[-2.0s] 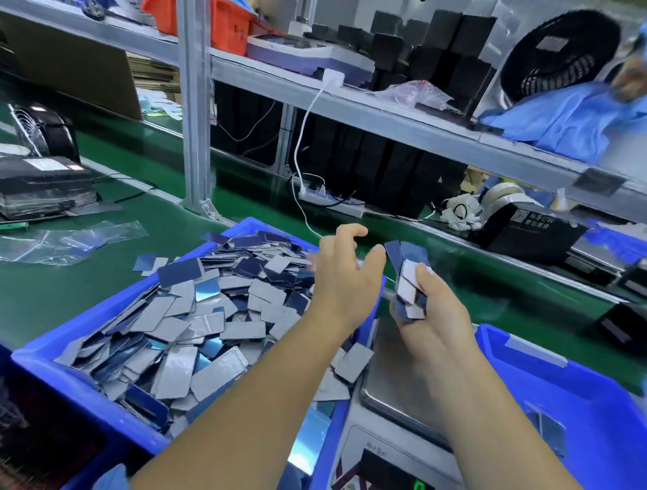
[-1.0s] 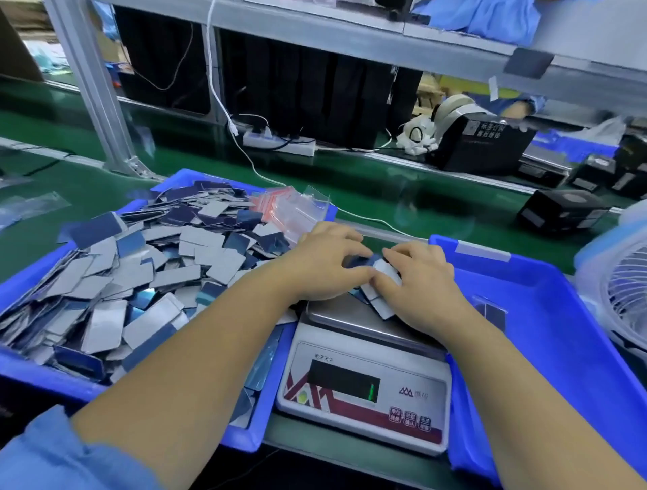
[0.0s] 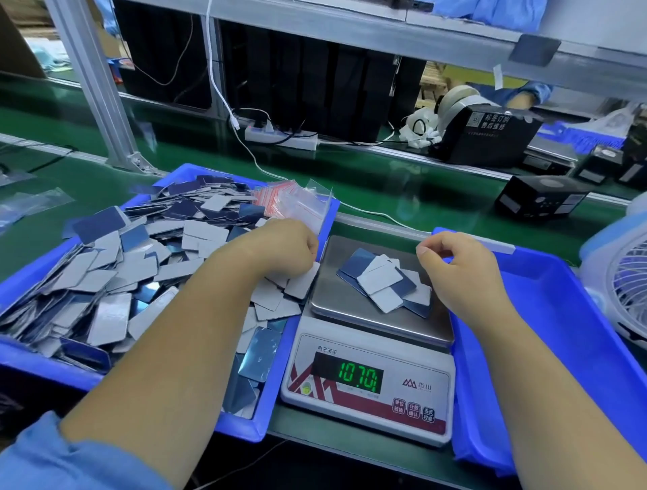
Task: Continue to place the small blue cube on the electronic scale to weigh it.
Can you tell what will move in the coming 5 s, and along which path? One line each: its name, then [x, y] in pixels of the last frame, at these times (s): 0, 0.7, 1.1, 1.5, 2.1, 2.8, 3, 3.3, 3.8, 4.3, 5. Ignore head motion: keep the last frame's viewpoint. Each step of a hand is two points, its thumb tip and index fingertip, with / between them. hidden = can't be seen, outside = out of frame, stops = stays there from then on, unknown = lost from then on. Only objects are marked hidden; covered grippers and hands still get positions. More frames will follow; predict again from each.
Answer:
small white-faced plate: [380, 277] [380, 277] [387, 263] [346, 226] hidden hidden hidden hidden hidden hidden hidden
small shiny blue plates: hidden hidden hidden hidden hidden [364, 265] [367, 261] [369, 257] [358, 224] [366, 217] [348, 225]
left hand: [290, 252]/[303, 267] [372, 259]/[364, 240] [375, 266]/[386, 251] [333, 220]/[354, 213] [364, 252]/[366, 237] [378, 285]/[379, 244] [373, 280]/[382, 240] [369, 266]/[382, 247] [341, 232]/[369, 219] [345, 233]/[369, 214] [337, 220]/[348, 210]
right hand: [425, 247]/[418, 256] [372, 283]/[381, 256] [374, 282]/[384, 252] [384, 262]/[398, 244] [377, 276]/[392, 259] [380, 289]/[394, 257] [382, 286]/[396, 257] [381, 287]/[395, 259] [380, 286]/[391, 263] [383, 250]/[381, 238] [399, 251]/[396, 257]

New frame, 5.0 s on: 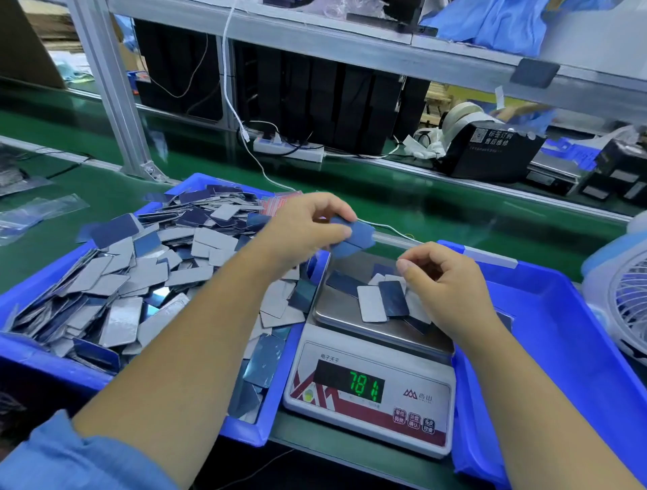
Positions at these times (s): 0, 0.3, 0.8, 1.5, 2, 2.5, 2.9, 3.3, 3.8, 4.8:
bunch of small blue and white plates: [388, 298] [388, 298] [388, 298] [392, 293] [389, 292] [391, 295] [390, 274] [394, 259] [388, 262] [387, 271]
left hand: [342, 232]/[353, 221] [286, 233]/[281, 243] [350, 255]/[363, 242] [378, 304]/[380, 265] [377, 316]/[387, 265] [378, 315]/[376, 271] [377, 291]/[378, 267] [378, 272]/[388, 249] [358, 271]/[360, 252] [368, 279]/[372, 249]
right hand: [401, 262]/[398, 269] [411, 262]/[407, 268] [411, 279]/[423, 283] [391, 308]/[409, 281] [381, 309]/[401, 276] [381, 306]/[402, 286] [386, 282]/[383, 275] [379, 278]/[387, 259] [381, 283]/[384, 277] [382, 290]/[384, 280]

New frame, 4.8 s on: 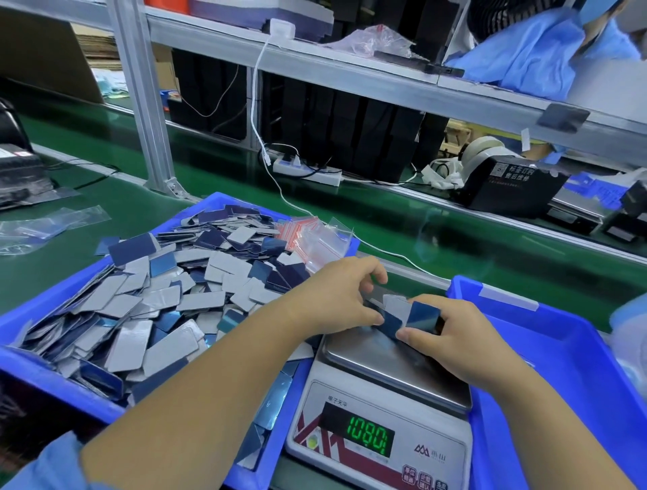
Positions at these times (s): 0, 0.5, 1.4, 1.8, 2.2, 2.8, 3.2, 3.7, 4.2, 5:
bunch of small blue and white plates: [404, 316] [400, 313] [393, 310] [389, 308] [390, 312] [386, 305] [392, 313] [408, 316] [409, 312] [403, 314]
left hand: [382, 317]/[387, 286] [394, 322]/[392, 310] [391, 312]/[377, 317] [386, 316]/[395, 296] [387, 319]/[395, 301] [380, 315]/[384, 269] [396, 330]/[402, 271] [389, 332]/[419, 261] [383, 324]/[394, 274] [304, 262]/[310, 268]
right hand: [396, 331]/[399, 321] [409, 308]/[399, 303] [461, 293]/[463, 287] [428, 293]/[428, 287] [407, 301]/[394, 308] [386, 316]/[369, 293] [391, 321]/[384, 304] [393, 325]/[385, 308] [400, 320]/[388, 301] [401, 319]/[391, 304]

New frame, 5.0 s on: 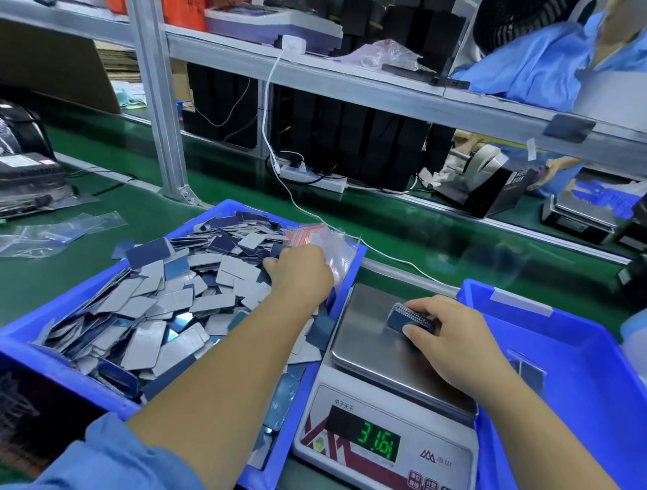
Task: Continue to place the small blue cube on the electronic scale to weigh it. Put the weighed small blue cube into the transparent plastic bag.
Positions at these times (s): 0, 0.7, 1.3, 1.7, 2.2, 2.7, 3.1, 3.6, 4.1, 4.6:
bunch of small blue and white plates: [409, 320] [408, 320] [416, 285] [422, 282] [409, 293] [406, 317] [403, 309] [409, 290] [408, 292] [400, 310]
small transparent zip bag: hidden [330, 247] [375, 257] [384, 266] [382, 264] [356, 253] [350, 252] [364, 254] [376, 269] [383, 261]
left hand: [312, 268]/[318, 274] [309, 263]/[327, 227] [374, 284]/[387, 253] [398, 288]/[383, 259] [388, 304]/[402, 303] [388, 266]/[384, 276] [384, 258]/[363, 282] [395, 261]/[384, 286] [397, 287]/[395, 292] [402, 292]/[408, 290]
right hand: [407, 325]/[398, 311] [403, 327]/[399, 311] [412, 286]/[407, 280] [421, 285]/[416, 275] [407, 296]/[409, 279] [400, 322]/[396, 306] [399, 316]/[396, 304] [403, 298]/[409, 278] [400, 301]/[404, 283] [389, 315]/[398, 296]

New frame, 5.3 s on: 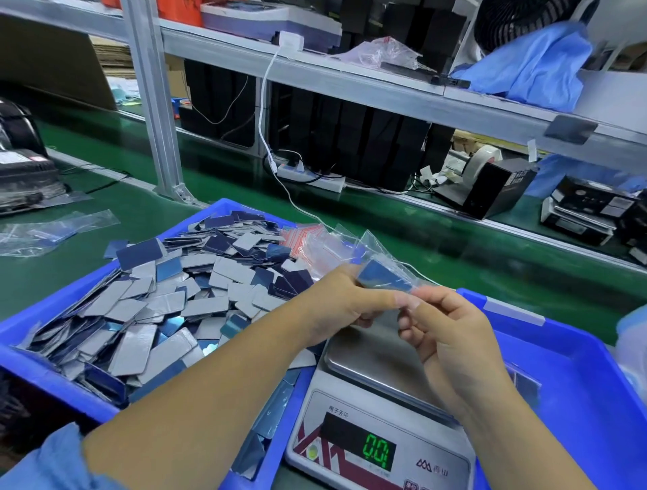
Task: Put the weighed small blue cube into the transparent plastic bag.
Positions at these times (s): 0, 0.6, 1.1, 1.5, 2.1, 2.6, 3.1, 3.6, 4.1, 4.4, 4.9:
bunch of small blue and white plates: [382, 277] [398, 303] [394, 317] [396, 317] [399, 326] [397, 331] [409, 329] [410, 337] stops
small transparent zip bag: [382, 267] [398, 295] [396, 307] [398, 309] [400, 318] [397, 325] [409, 322] [409, 333] stops
left hand: [412, 305]/[401, 300] [396, 303]/[409, 280] [394, 296]/[397, 285] [390, 288]/[389, 287] [393, 294]/[394, 295] [402, 304]/[400, 303] [391, 299]/[391, 300] [386, 293]/[393, 284] [378, 279]/[381, 289] [379, 284]/[381, 293] [380, 287]/[384, 297]
right hand: [401, 305]/[407, 297] [414, 294]/[418, 290] [415, 296]/[421, 287] [415, 298]/[424, 287] [410, 301]/[422, 293] [405, 307]/[417, 298] [417, 304]/[452, 299] [421, 314]/[423, 307] [427, 310]/[424, 314] [423, 312]/[420, 319] [412, 314]/[415, 322]

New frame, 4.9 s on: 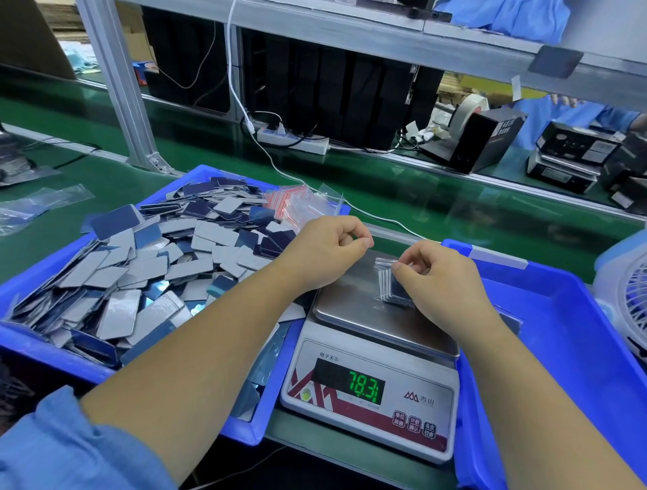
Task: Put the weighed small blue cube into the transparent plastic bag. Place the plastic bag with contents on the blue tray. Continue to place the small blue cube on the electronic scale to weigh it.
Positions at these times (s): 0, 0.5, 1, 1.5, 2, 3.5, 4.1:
bunch of small blue and white plates: [392, 285] [398, 284] [388, 277] [494, 329] [477, 323] stops
small transparent zip bag: [390, 280] [398, 280] [386, 274] [492, 327] [476, 321] stops
second bunch of small blue and white plates: hidden hidden hidden hidden [290, 265] [319, 215] [398, 288]
left hand: [364, 239]/[368, 247] [366, 242]/[370, 251] [361, 228]/[366, 236] [362, 227]/[368, 237] [267, 135]/[286, 164] [258, 150]/[272, 178] [278, 162]/[293, 192]
right hand: [397, 263]/[401, 270] [388, 262]/[407, 265] [382, 287]/[388, 269] [498, 303]/[507, 312] [283, 271]/[288, 261] [326, 220]/[312, 209] [386, 277]/[403, 272]

